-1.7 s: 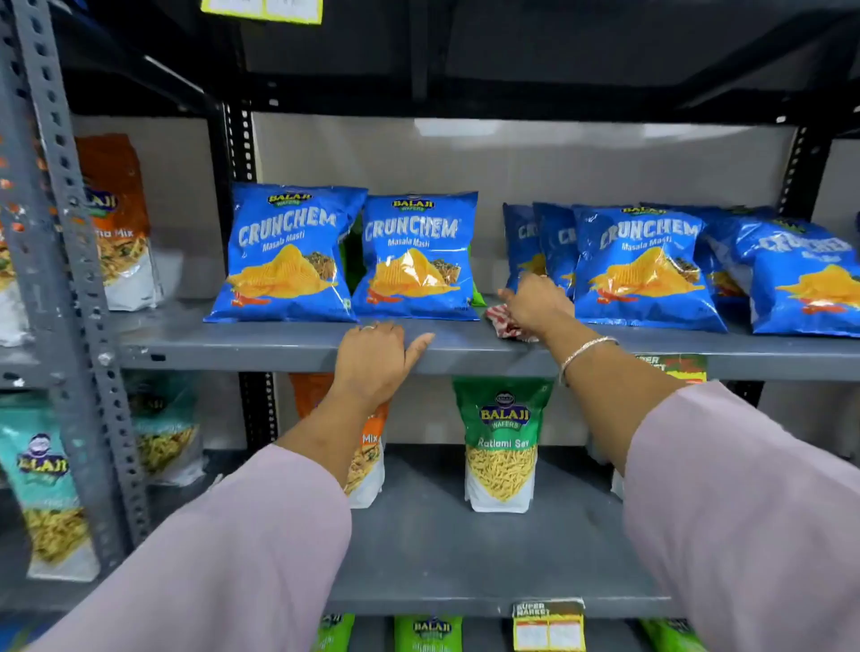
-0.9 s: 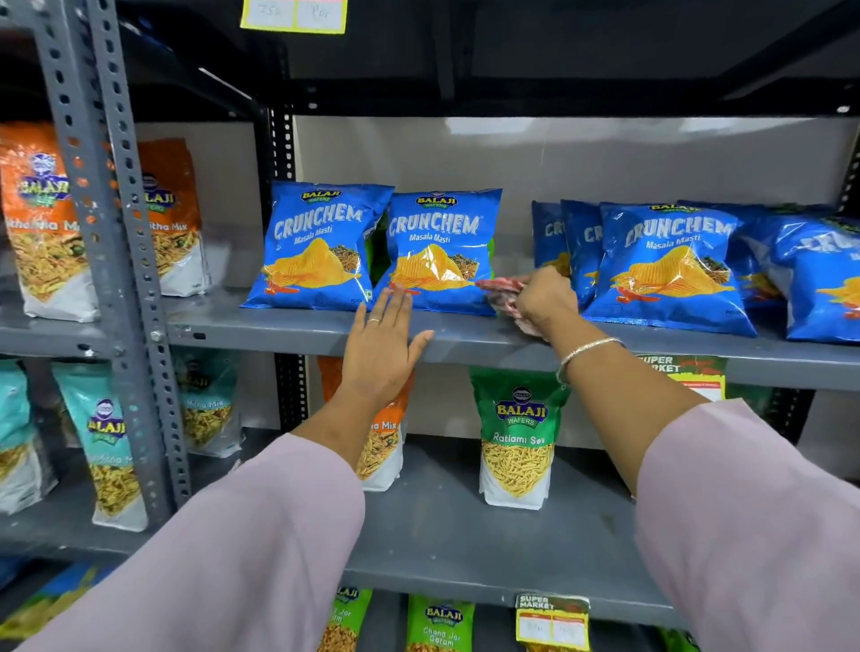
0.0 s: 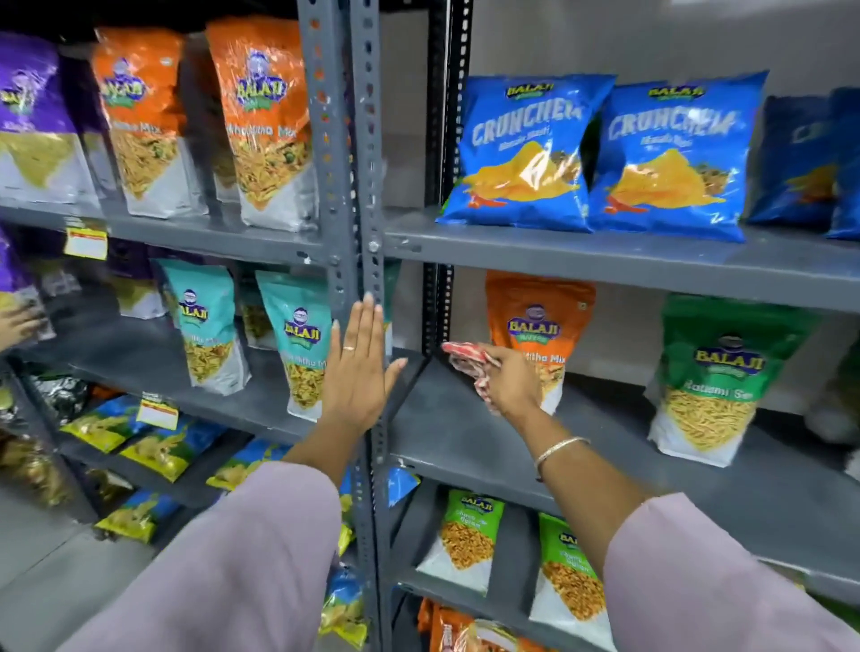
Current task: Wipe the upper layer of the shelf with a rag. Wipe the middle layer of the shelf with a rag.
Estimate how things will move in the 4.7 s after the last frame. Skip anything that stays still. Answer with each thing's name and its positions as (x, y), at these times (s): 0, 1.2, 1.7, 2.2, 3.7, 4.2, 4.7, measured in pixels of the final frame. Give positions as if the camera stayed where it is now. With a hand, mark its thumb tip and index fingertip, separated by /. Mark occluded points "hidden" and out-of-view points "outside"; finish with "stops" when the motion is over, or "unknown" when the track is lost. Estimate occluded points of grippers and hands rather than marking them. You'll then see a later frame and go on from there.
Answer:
red and white checked rag: (474, 366) (453, 393) (422, 420) (429, 388) (447, 433) (460, 439) (513, 455)
left hand: (400, 353)/(371, 310) (411, 278)/(387, 232) (398, 294)/(376, 254) (396, 293)/(377, 255) (398, 295)/(373, 254) (400, 297)/(374, 254) (506, 360)/(493, 312)
right hand: (488, 367)/(473, 346) (446, 401)/(451, 375) (415, 423)/(417, 398) (416, 389)/(422, 371) (437, 432)/(442, 416) (465, 442)/(468, 408) (517, 470)/(508, 445)

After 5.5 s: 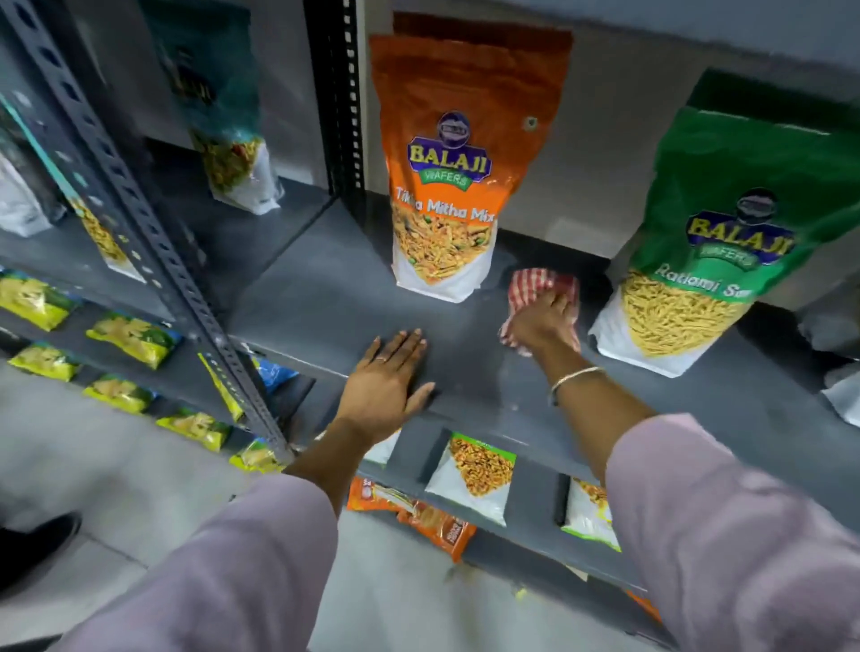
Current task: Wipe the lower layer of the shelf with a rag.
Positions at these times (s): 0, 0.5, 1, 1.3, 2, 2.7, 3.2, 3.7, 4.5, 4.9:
red and white checked rag: (540, 301) (522, 283) (547, 368) (491, 368) (519, 292) (509, 327) (531, 380) (687, 437) (745, 403) (758, 359)
left hand: (433, 379)/(418, 348) (426, 379)/(417, 347) (416, 377)/(414, 352) (417, 375)/(415, 350) (422, 377)/(417, 353) (419, 379)/(416, 354) (429, 377)/(415, 352) (553, 416)/(539, 368) (661, 464)/(615, 427) (680, 471)/(638, 433)
right hand: (502, 332)/(558, 292) (508, 282)/(522, 269) (560, 369)/(543, 360) (488, 382)/(486, 341) (496, 302)/(512, 273) (494, 334)/(505, 304) (521, 390)/(538, 348) (680, 455)/(679, 406) (730, 410)/(740, 375) (731, 353)/(758, 332)

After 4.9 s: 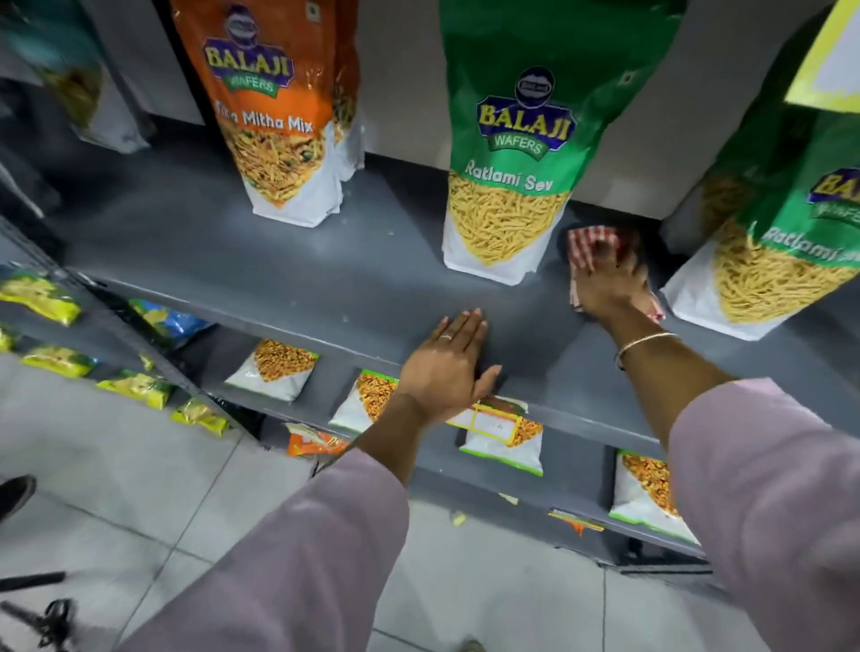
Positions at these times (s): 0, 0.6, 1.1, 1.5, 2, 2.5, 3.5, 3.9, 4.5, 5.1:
red and white checked rag: (607, 265) (590, 242) (616, 385) (540, 335) (554, 336) (730, 388) outside (837, 286) (843, 360) outside
left hand: (494, 365)/(474, 338) (491, 362)/(474, 333) (480, 362)/(469, 338) (478, 363)/(467, 336) (476, 366)/(465, 341) (650, 368)/(627, 333) (754, 436)/(702, 393) (749, 437)/(701, 390) (753, 439)/(702, 394) (762, 435)/(736, 374)
right hand: (579, 259)/(612, 238) (577, 237)/(584, 224) (646, 378)/(608, 366) (532, 353)/(535, 313) (539, 353)/(552, 313) (719, 409)/(730, 354) outside (808, 331)/(807, 286) (855, 356)/(839, 329) outside

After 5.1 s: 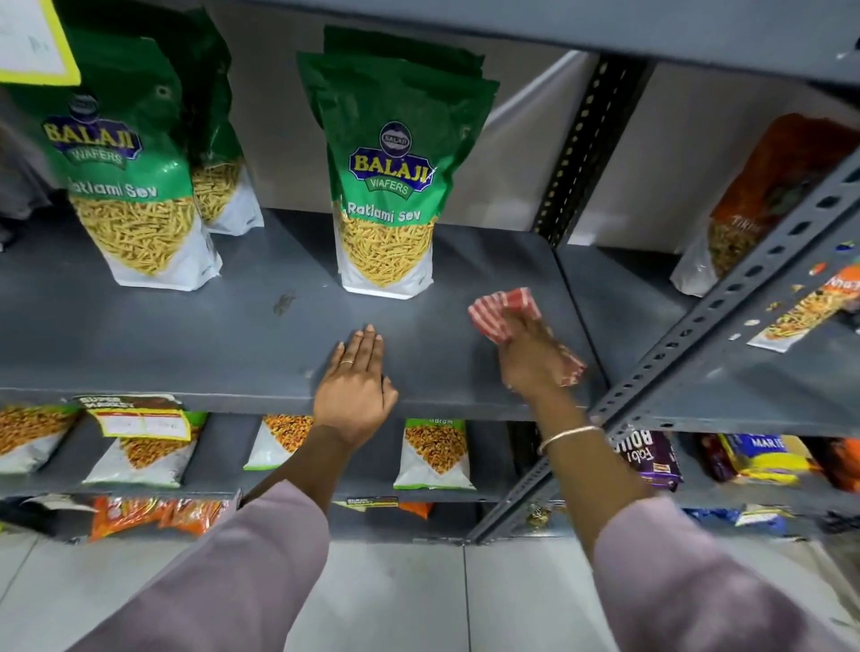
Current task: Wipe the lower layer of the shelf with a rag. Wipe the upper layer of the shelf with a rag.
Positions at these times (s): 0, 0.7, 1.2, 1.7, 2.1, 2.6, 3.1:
red and white checked rag: (513, 324) (532, 299) (470, 263) (514, 248) (532, 330) (396, 380) hidden
left hand: (388, 372)/(377, 327) (384, 379)/(370, 352) (387, 377)/(370, 348) (385, 378)/(371, 350) (387, 378)/(373, 355) (303, 346)/(301, 305) outside
right hand: (505, 341)/(496, 314) (517, 307)/(533, 287) (448, 264)/(453, 241) (494, 256)/(498, 235) (516, 341)/(534, 313) (403, 361)/(400, 379) unknown

